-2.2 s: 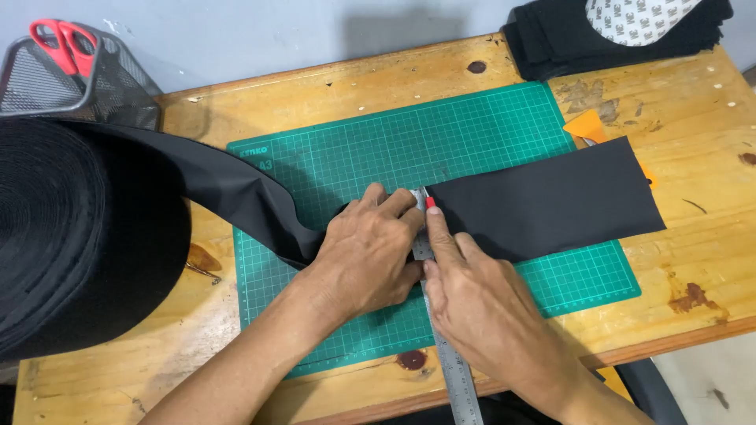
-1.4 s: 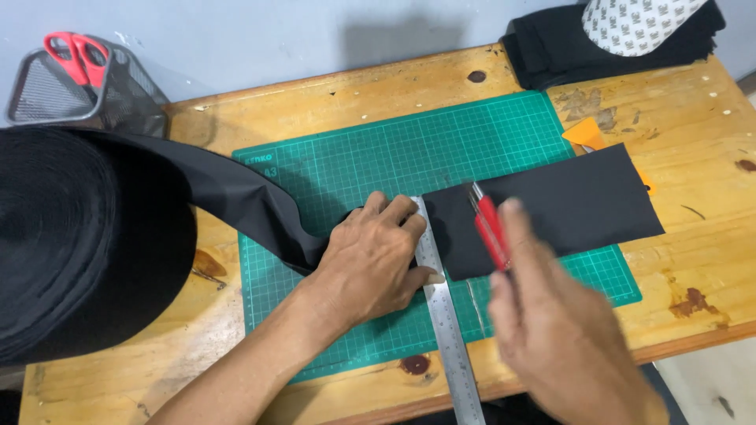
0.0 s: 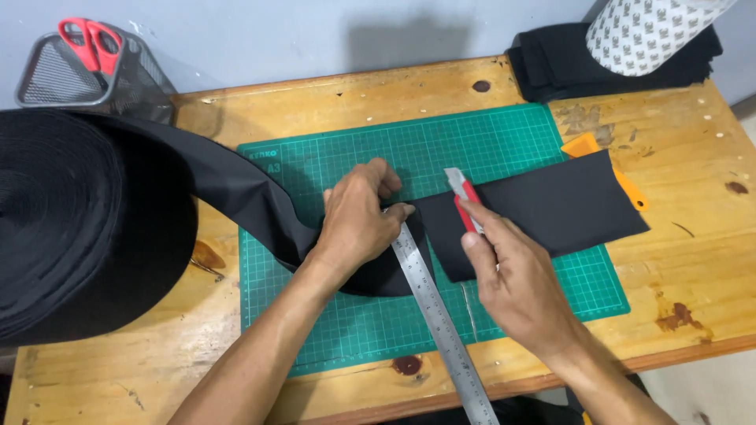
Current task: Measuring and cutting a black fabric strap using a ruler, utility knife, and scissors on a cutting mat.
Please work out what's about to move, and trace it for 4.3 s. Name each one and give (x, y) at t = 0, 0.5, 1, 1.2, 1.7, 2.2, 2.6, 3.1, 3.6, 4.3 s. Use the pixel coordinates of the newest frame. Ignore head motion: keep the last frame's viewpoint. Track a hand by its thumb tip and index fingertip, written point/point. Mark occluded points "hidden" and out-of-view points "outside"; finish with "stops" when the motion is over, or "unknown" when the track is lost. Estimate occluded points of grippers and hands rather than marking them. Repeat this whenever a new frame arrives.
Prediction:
red utility knife: (469, 208) (442, 230) (442, 231) (456, 225) (465, 155) (477, 146) stops
black-handled scissors: hidden hidden hidden hidden hidden hidden hidden hidden (623, 190) (689, 207)
orange plastic scraper: (585, 148) (585, 148) (585, 148) (585, 148) (585, 148) (606, 163) (619, 172) (615, 173) (661, 129) (656, 138)
rectangular black fabric piece: (534, 215) (523, 215) (518, 216) (519, 207) stops
long black fabric strap: (262, 207) (255, 204) (257, 203) (256, 203) (254, 205) (248, 213) (255, 207) (255, 209) (255, 208) (248, 206)
left hand: (409, 211)/(397, 194) (403, 207)/(394, 201) (401, 209)/(402, 209) (401, 206)/(403, 208) (401, 214)/(400, 204) (399, 212)/(392, 206) (402, 209)/(394, 206) (404, 210)/(395, 207) (405, 209)/(395, 207) (402, 203)/(393, 188)
right hand: (468, 236)/(458, 198) (442, 264)/(445, 211) (441, 268)/(447, 215) (448, 263)/(468, 205) (487, 161)/(478, 146) (603, 134)/(591, 126) (635, 198)/(645, 193) (626, 198)/(629, 185) (669, 160)/(667, 158) (683, 217)/(723, 207)

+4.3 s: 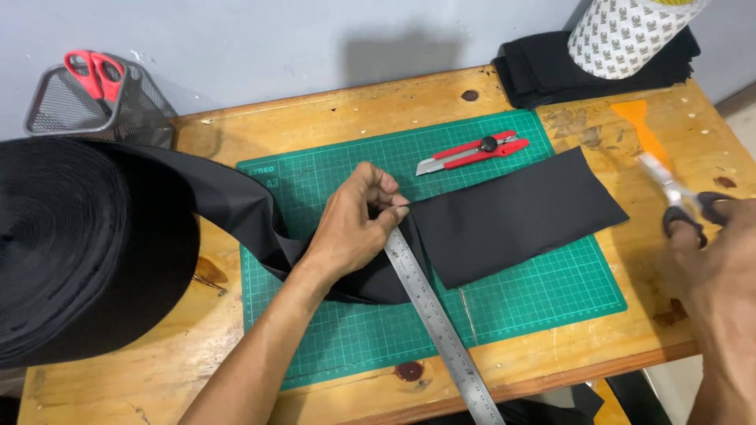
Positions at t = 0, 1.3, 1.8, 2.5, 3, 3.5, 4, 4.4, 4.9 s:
steel ruler: (439, 327) (441, 320) (435, 320) (433, 315) (432, 313) (430, 313) stops
black-handled scissors: (683, 201) (451, 246) (437, 238) (428, 232) (427, 232) (426, 232) (425, 233) (425, 233) (445, 221)
long black fabric strap: (254, 218) (241, 211) (240, 210) (228, 221) stops
left hand: (402, 209)/(392, 195) (394, 199)/(386, 174) (400, 202)/(385, 175) (400, 198)/(382, 177) (400, 196)/(383, 178) (400, 198)/(383, 181) (399, 199)/(385, 183) (399, 198)/(385, 182) (393, 192)/(379, 180)
right hand: (677, 210)/(716, 199) (451, 242)/(460, 293) (433, 242)/(443, 288) (421, 233)/(430, 284) (417, 235)/(424, 284) (418, 241)/(424, 282) (412, 236)/(421, 282) (416, 240)/(428, 284) (448, 222)/(427, 271)

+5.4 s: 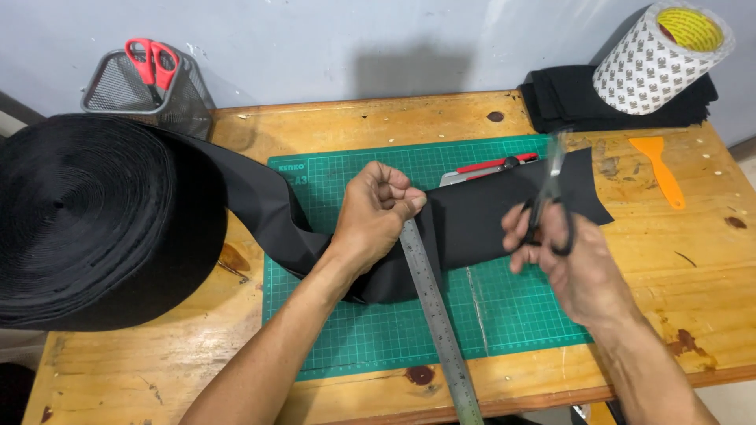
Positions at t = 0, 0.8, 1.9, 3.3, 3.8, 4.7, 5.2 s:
black-handled scissors: (550, 198) (443, 232) (559, 170) (671, 168) (638, 193) (636, 217) (636, 217)
rectangular black fabric piece: (510, 208) (510, 208) (510, 208) (566, 175) (502, 175) (444, 144) (456, 150)
left hand: (421, 197)/(405, 188) (423, 191)/(406, 174) (395, 186)/(383, 180) (444, 169)/(452, 170) (392, 147)/(395, 159) (354, 138)/(364, 144) (368, 137)/(371, 159)
right hand: (552, 210)/(519, 233) (434, 250)/(459, 273) (538, 198)/(579, 184) (627, 190)/(689, 174) (614, 209)/(653, 209) (464, 260)/(465, 270) (569, 346)/(528, 322)

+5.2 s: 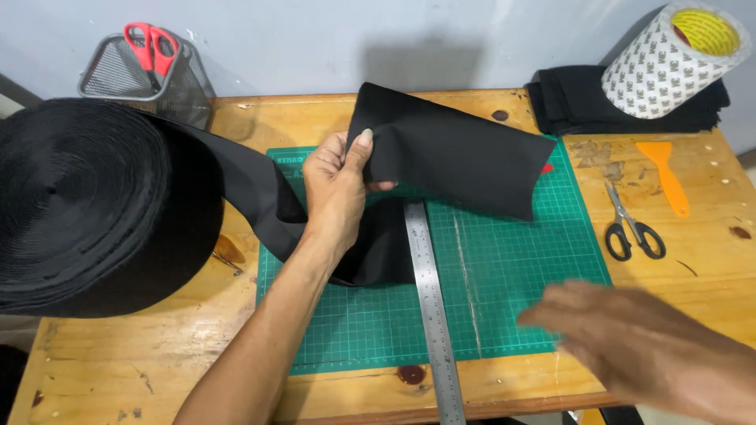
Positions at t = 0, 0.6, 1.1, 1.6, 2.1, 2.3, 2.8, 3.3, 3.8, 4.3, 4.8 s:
steel ruler: (433, 316) (433, 316) (436, 315) (426, 277) (437, 280) (454, 276) (456, 266) (470, 287) stops
rectangular black fabric piece: (451, 151) (467, 178) (491, 149) (478, 158) (465, 175) (463, 173) (462, 172) (457, 186) (469, 183) (478, 169) (480, 166)
long black fabric strap: (266, 198) (266, 198) (293, 195) (292, 164) (291, 172) (294, 175) (294, 171) (285, 166) (280, 144) (243, 118) (231, 113)
left hand: (367, 133)/(370, 154) (413, 154)/(346, 122) (457, 240)/(430, 187) (422, 183)/(381, 140) (416, 250)/(402, 217) (425, 245)/(411, 206) (446, 238)/(422, 194) (412, 175)/(409, 169) (393, 180)/(371, 153) (327, 157)/(326, 155) (300, 154)/(300, 140)
right hand: (562, 352)/(523, 326) (503, 178)/(519, 195) (532, 166)/(529, 170) (518, 177)/(515, 174) (510, 189)/(509, 190) (510, 186)/(506, 186) (509, 183)/(503, 183) (503, 194)/(500, 194) (503, 199)/(497, 197) (512, 189)/(506, 184) (516, 189)/(508, 184)

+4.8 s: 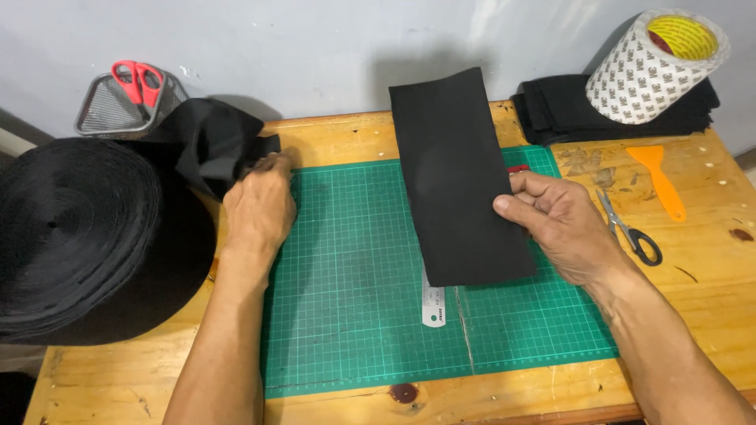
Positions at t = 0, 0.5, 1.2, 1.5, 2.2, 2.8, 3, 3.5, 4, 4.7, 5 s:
steel ruler: (433, 302) (433, 302) (441, 215) (443, 219) (469, 210) (479, 208) (480, 202) stops
rectangular black fabric piece: (458, 181) (430, 213) (406, 237) (396, 247) (407, 237) (414, 242) (420, 270) (386, 172) (318, 183) (288, 186) (276, 175)
long black fabric strap: (219, 142) (151, 160) stops
left hand: (288, 176)/(289, 163) (421, 208)/(399, 180) (383, 232)/(389, 208) (376, 238)/(370, 218) (383, 233)/(378, 211) (394, 239)/(388, 215) (391, 255)/(385, 237) (406, 224)/(432, 207) (413, 182)/(412, 191) (408, 188)/(398, 182) (408, 177)/(400, 175)
right hand: (495, 202)/(487, 197) (454, 230)/(453, 223) (439, 261)/(437, 244) (469, 253)/(468, 238) (487, 248)/(481, 224) (484, 224)/(485, 201) (488, 209)/(491, 177) (487, 204)/(490, 195) (503, 202)/(510, 190) (623, 259)/(652, 260) (624, 241)/(659, 226)

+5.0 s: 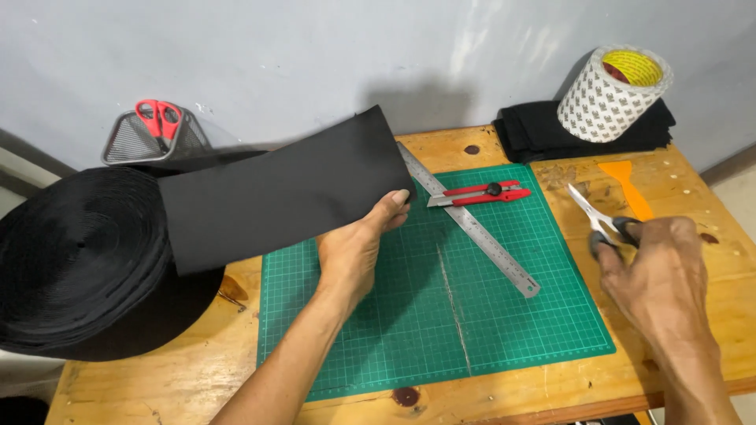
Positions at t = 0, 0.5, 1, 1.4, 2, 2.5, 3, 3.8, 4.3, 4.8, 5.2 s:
black-handled scissors: (602, 223) (465, 210) (458, 220) stops
rectangular black fabric piece: (287, 194) (313, 162) (324, 158) (329, 160) (329, 161) (332, 163) stops
left hand: (402, 192)/(395, 191) (432, 170)/(421, 174) (443, 171)/(429, 169) (447, 170)/(430, 177) (444, 171)/(429, 177) (445, 176)/(430, 182) (446, 178)/(431, 181) (448, 180)/(434, 183) stops
right hand: (600, 246)/(629, 230) (456, 214)/(446, 242) (449, 230)/(444, 255) (448, 231)/(447, 255) (446, 233)/(446, 256) (446, 234)/(447, 255) (445, 237)/(450, 258) (445, 236)/(448, 260) (455, 231)/(446, 255) (446, 234)/(450, 259) (448, 234)/(449, 259)

